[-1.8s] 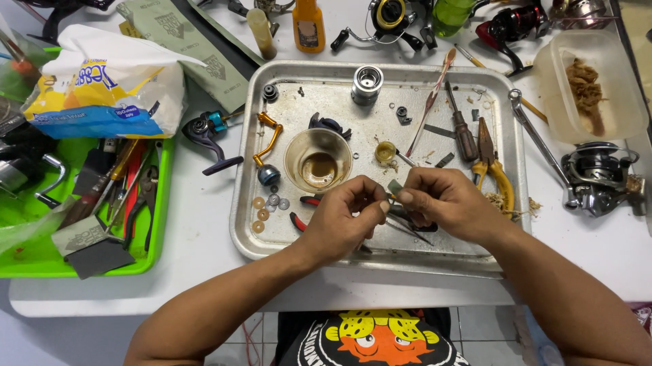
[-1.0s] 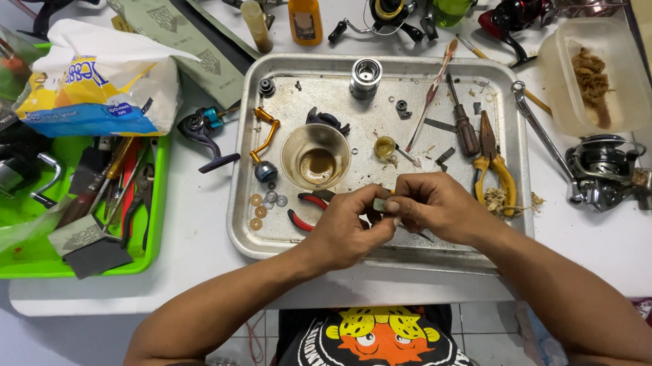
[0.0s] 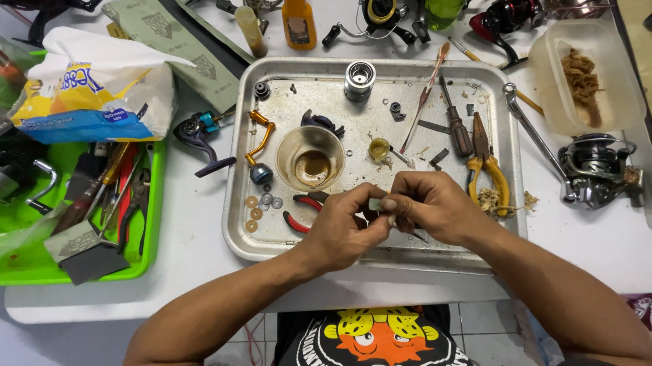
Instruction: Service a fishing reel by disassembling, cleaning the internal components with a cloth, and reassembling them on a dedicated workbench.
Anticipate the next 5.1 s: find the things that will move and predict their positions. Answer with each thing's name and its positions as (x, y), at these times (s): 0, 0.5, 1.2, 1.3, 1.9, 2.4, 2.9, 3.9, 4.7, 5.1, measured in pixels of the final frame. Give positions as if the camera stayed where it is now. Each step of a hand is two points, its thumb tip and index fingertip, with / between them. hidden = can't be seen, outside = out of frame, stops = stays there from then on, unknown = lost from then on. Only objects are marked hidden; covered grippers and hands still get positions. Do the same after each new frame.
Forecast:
small grey-green sandpaper piece: (376, 204) (376, 204) (390, 180) (401, 167) (386, 195) (376, 193) (388, 198) (384, 198) (372, 199) (371, 201)
left hand: (388, 218)/(390, 210) (392, 217)/(394, 208) (378, 200)/(378, 198) (377, 198)/(374, 197) (381, 198)/(382, 203) (388, 213)/(384, 213) (386, 210)/(382, 213) (390, 213)/(384, 216) (390, 217)/(387, 216) (391, 219)/(390, 216)
right hand: (384, 203)/(393, 215) (381, 199)/(390, 214) (395, 178)/(396, 192) (409, 166)/(408, 180) (391, 197)/(389, 208) (382, 198)/(387, 207) (390, 201)/(390, 209) (388, 201)/(385, 212) (378, 198)/(391, 216) (379, 202)/(393, 216)

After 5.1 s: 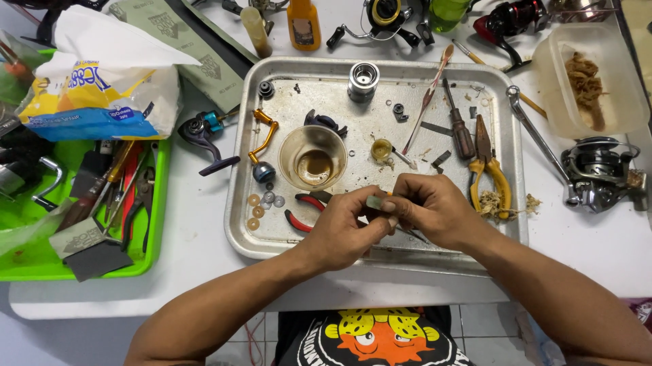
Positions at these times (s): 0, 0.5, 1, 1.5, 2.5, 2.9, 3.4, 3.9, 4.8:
small grey-green sandpaper piece: (374, 202) (373, 207) (376, 191) (382, 192) (386, 198) (389, 199) stops
left hand: (393, 220)/(393, 217) (391, 220)/(393, 218) (393, 213)/(390, 212) (392, 213)/(385, 215) (390, 212)/(383, 217) (389, 214)/(382, 217) (387, 219)/(383, 220) (390, 207)/(383, 207) (391, 215)/(383, 215)
right hand: (381, 203)/(395, 217) (379, 203)/(397, 218) (385, 197)/(390, 211) (390, 203)/(390, 210) (394, 206)/(390, 210) stops

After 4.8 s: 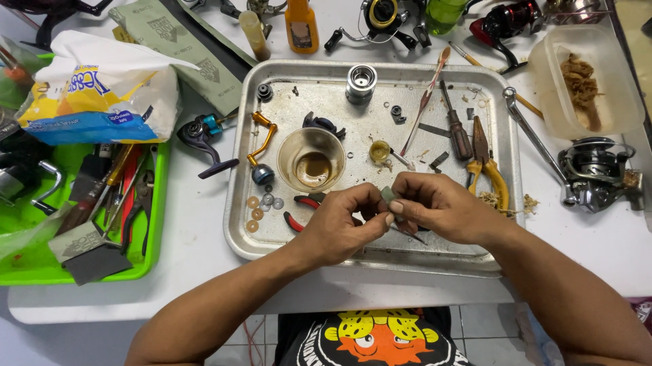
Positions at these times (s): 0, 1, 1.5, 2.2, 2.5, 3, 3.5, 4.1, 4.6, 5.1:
small grey-green sandpaper piece: (388, 195) (392, 193) (381, 197) (378, 204) (376, 205) (376, 207) (378, 203) (374, 205) (378, 202) (374, 207)
left hand: (389, 216)/(381, 215) (389, 216)/(382, 216) (391, 219)/(386, 218) (392, 226)/(392, 221) (393, 226)/(391, 221) (390, 223)/(392, 218) stops

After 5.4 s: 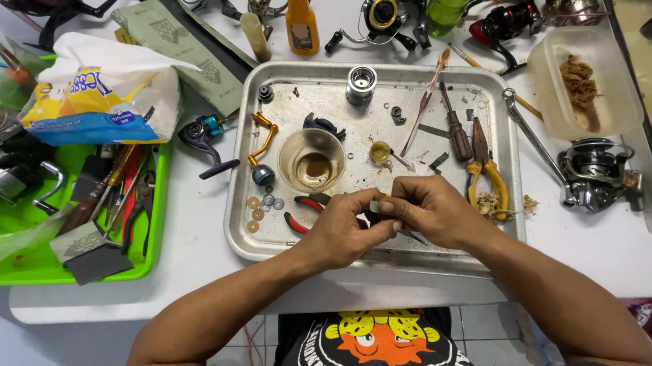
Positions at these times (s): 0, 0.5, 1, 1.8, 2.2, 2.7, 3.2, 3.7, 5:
small grey-green sandpaper piece: (375, 205) (379, 201) (378, 196) (378, 195) (397, 172) (385, 200) (394, 187) (380, 197) (381, 198)
left hand: (393, 222)/(390, 219) (395, 215)/(392, 214) (398, 218)/(394, 219) (397, 216)/(392, 213) (392, 217)/(387, 215) (384, 209)/(382, 207) (386, 209)/(383, 208) (388, 220)/(384, 218) (390, 216)/(392, 212)
right hand: (381, 205)/(393, 220) (379, 201)/(391, 213) (382, 196)/(393, 215) (381, 193)/(391, 215) (401, 172)/(409, 199) (387, 202)/(391, 217) (393, 186)/(396, 205) (380, 200)/(393, 218) (381, 202)/(392, 216)

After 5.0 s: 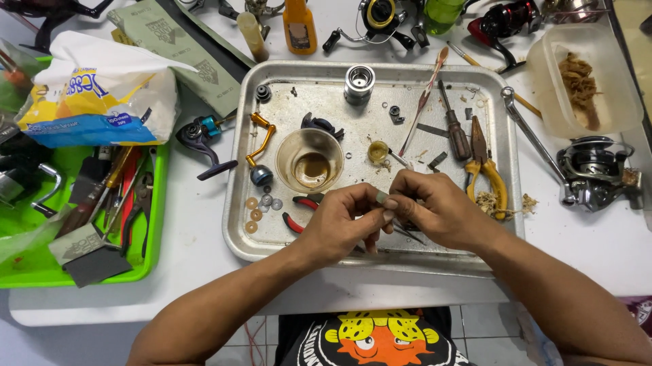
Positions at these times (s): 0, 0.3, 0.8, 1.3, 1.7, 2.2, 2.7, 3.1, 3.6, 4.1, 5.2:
small grey-green sandpaper piece: (382, 197) (384, 198) (377, 202) (384, 199) (381, 203) (378, 203) (383, 196) (378, 202) (384, 200) (379, 203) (409, 171)
left hand: (391, 215)/(393, 211) (390, 214)/(393, 210) (395, 220)/(395, 214) (392, 217)/(392, 212) (392, 219)/(393, 213) (396, 224)/(396, 216) (394, 215)/(394, 210) (397, 220)/(395, 217) (395, 217)/(394, 216) (393, 216)/(394, 216) (374, 195)/(375, 197)
right hand: (381, 201)/(393, 215) (381, 200)/(393, 214) (377, 202)/(393, 217) (380, 204)/(393, 212) (383, 204)/(399, 213) (379, 203)/(397, 217) (381, 198)/(395, 212) (382, 202)/(399, 216) (383, 206)/(394, 217) (380, 202)/(397, 218) (410, 167)/(408, 184)

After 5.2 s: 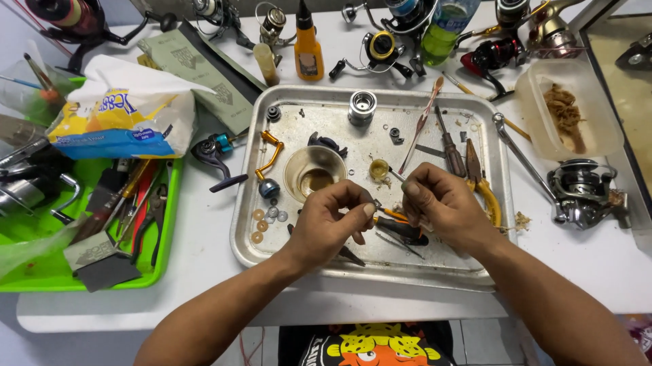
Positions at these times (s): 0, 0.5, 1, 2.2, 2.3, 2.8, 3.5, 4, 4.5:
small grey-green sandpaper piece: (404, 187) (389, 204) hidden (380, 209) (379, 207) (387, 207) (389, 218) stops
tiny metal reel part: (375, 204) (386, 213) hidden hidden hidden (381, 213) hidden hidden hidden
left hand: (372, 209)/(372, 211) (385, 217)/(381, 219) (388, 218)/(383, 215) (385, 222)/(380, 222) (385, 223)/(380, 223) (377, 214)/(371, 221) (388, 228)/(381, 231) (390, 229)/(383, 228) (391, 230)/(387, 230)
right hand: (406, 183)/(404, 200) (392, 201)/(388, 211) (387, 204)/(386, 215) (386, 210)/(385, 220) (385, 212)/(383, 221) (391, 209)/(387, 216) (392, 221)/(384, 233) stops

